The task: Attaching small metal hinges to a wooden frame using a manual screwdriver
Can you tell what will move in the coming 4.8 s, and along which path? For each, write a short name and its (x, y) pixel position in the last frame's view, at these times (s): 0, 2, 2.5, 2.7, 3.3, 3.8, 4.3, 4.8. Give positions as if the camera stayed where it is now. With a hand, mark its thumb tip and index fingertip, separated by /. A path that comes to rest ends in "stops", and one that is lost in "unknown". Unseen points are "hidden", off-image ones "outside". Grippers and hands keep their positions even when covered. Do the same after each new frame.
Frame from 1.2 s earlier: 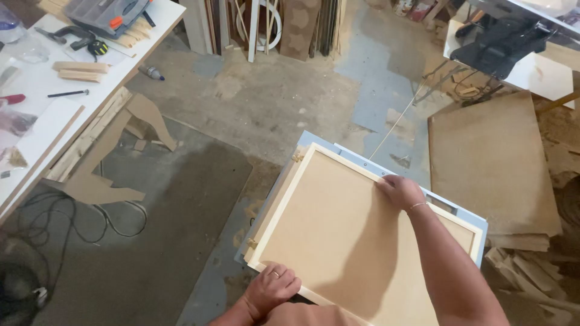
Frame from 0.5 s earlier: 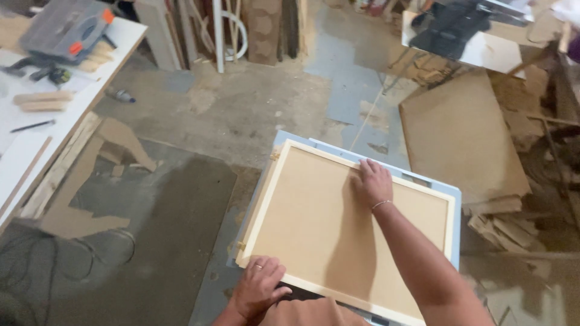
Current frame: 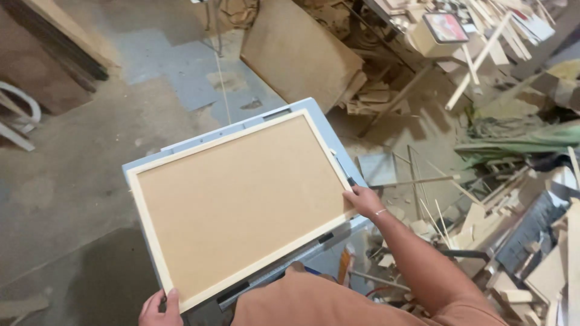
wooden frame with MDF panel: (243, 206) (250, 192) stops
small clear plastic bag of hardware: outside outside outside outside outside (199, 256) (214, 248) (220, 234)
left hand: (172, 292)/(165, 290) outside outside outside outside (186, 247)/(181, 250) (209, 262)/(201, 269) (214, 252)/(207, 247)

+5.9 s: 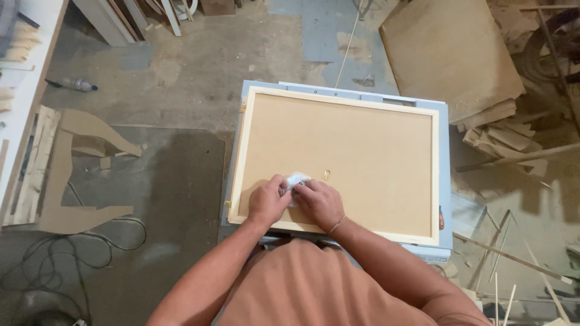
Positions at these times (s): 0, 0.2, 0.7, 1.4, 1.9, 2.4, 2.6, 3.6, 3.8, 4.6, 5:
left hand: (289, 194)/(283, 189) (290, 197)/(283, 192) (292, 193)/(284, 190) (290, 185)/(286, 184) (294, 202)/(287, 195) (293, 201)/(287, 193) (294, 200)/(286, 193) (295, 196)/(289, 186) (299, 197)/(289, 186) (297, 203)/(292, 180) (300, 202)/(293, 179)
right hand: (299, 197)/(296, 189) (304, 192)/(304, 190) (337, 179)/(336, 177) (334, 178)/(334, 169) (354, 178)/(356, 173) (338, 182)/(339, 177) (341, 181)/(346, 173) (345, 194)/(353, 199) (335, 197)/(338, 191) (312, 185)/(315, 184) (357, 172)/(358, 169)

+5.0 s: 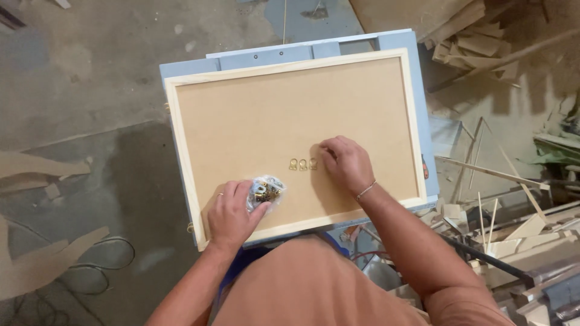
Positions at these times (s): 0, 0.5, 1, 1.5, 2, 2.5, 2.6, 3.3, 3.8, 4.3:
small clear plastic bag of hardware: (266, 191) (268, 190) (268, 190) (268, 190) (267, 190) (267, 191) (266, 192) (262, 195) (259, 202) (252, 229)
left hand: (267, 207)/(251, 184) (268, 205)/(252, 183) (268, 204)/(252, 182) (269, 204)/(252, 183) (268, 205)/(252, 183) (268, 205)/(252, 184) (267, 206)/(251, 184) (265, 209)/(250, 185) (248, 214)/(250, 207) (261, 225)/(244, 189)
right hand: (323, 153)/(323, 148) (333, 177)/(336, 177) (334, 177)/(336, 178) (333, 176)/(335, 177) (333, 176)/(335, 177) (306, 198)/(307, 196) (304, 189)/(304, 186) (278, 192)/(283, 187) (279, 194)/(286, 189) (267, 214)/(268, 221)

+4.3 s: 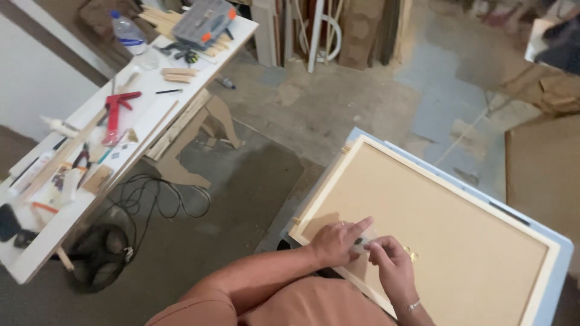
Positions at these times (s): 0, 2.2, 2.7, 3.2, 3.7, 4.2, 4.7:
small clear plastic bag of hardware: (364, 240) (135, 97) stops
thin black magnetic pickup tool: (169, 91) (205, 80) (303, 161) (355, 225) stops
bunch of tiny screws: hidden (193, 59) (297, 143) (372, 227) (379, 227) (393, 224) (393, 224)
left hand: (357, 251)/(370, 218) (201, 77)/(200, 73) (295, 157)/(299, 155) (357, 227)/(360, 226) (357, 226)/(359, 225) (360, 228)/(362, 227) (359, 230)/(360, 230)
right hand: (373, 245)/(368, 250) (320, 157)/(319, 169) (316, 158)/(310, 155) (372, 232)/(368, 225) (378, 233)/(374, 230) (372, 239)/(372, 235) (380, 237)/(374, 237)

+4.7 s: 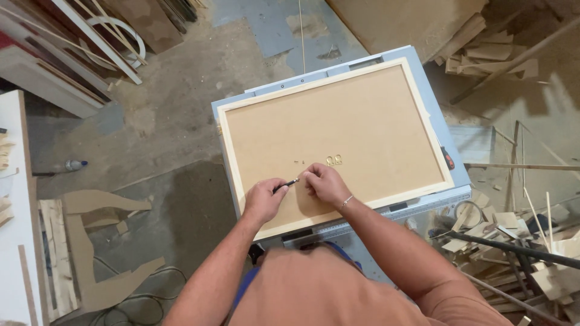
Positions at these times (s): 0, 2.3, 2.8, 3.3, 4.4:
thin black magnetic pickup tool: (286, 184) outside hidden hidden hidden
left hand: (287, 189)/(289, 186) (11, 235)/(11, 231) (38, 217)/(36, 220) (222, 203)/(219, 201) (354, 162)/(349, 154)

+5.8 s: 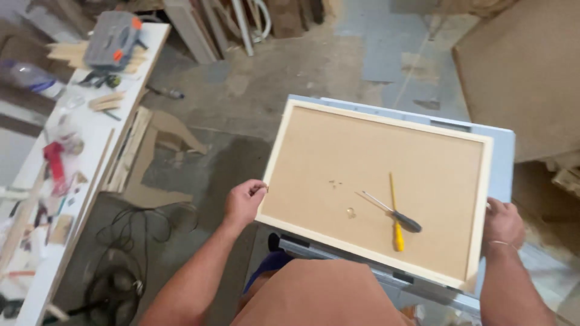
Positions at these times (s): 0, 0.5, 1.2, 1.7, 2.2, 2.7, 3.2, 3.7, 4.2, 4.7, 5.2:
small brass ring hinge piece: (266, 188) (234, 197) (244, 201) (250, 199) (249, 199) (245, 195) stops
left hand: (263, 192)/(266, 190) (235, 198)/(233, 196) (243, 202)/(245, 202) (251, 201)/(253, 201) stops
right hand: (485, 208)/(485, 203) (453, 194)/(459, 191) (249, 198)/(252, 197) (246, 207)/(252, 191) (245, 204)/(252, 190) (248, 196)/(254, 202) (248, 198)/(255, 203) (249, 199)/(254, 204) (248, 197)/(253, 201) stops

